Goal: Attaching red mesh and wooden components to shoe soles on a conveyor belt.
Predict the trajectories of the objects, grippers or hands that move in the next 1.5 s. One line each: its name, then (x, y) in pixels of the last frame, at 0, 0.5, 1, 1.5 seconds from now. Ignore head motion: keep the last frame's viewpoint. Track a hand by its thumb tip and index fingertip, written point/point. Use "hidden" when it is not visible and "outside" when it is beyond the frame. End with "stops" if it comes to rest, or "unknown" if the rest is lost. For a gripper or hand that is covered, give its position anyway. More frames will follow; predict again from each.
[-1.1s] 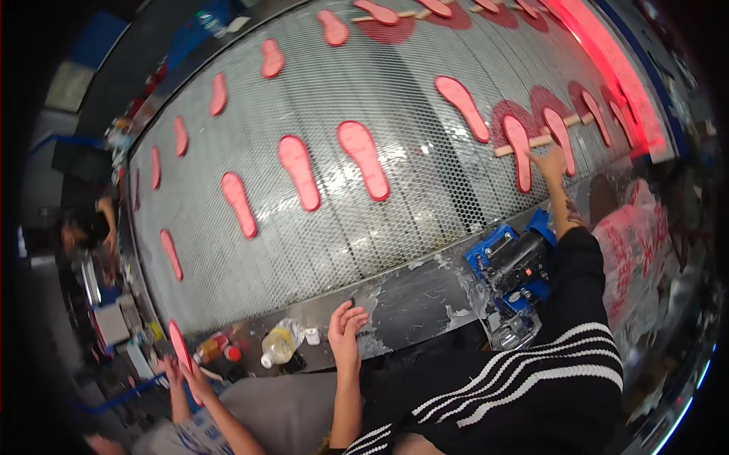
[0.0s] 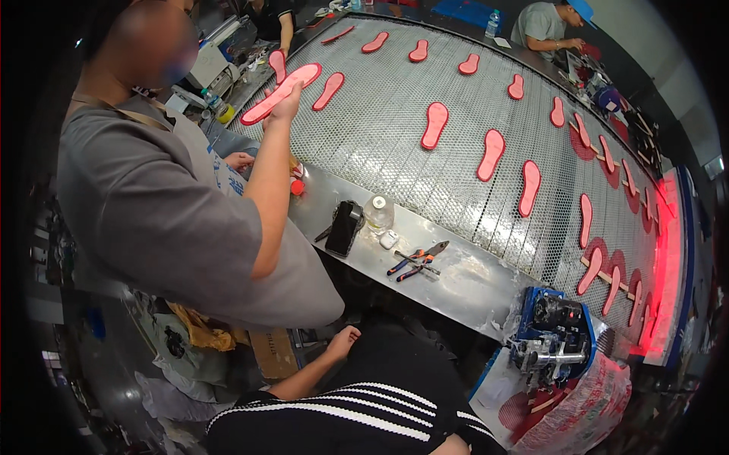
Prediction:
left hand: (355, 341)/(359, 335) (360, 357)/(368, 353) (356, 358)/(365, 356) (358, 356)/(357, 360)
right hand: (454, 388)/(454, 389) (452, 394)/(453, 394) (448, 404)/(449, 404) (452, 419)/(454, 418)

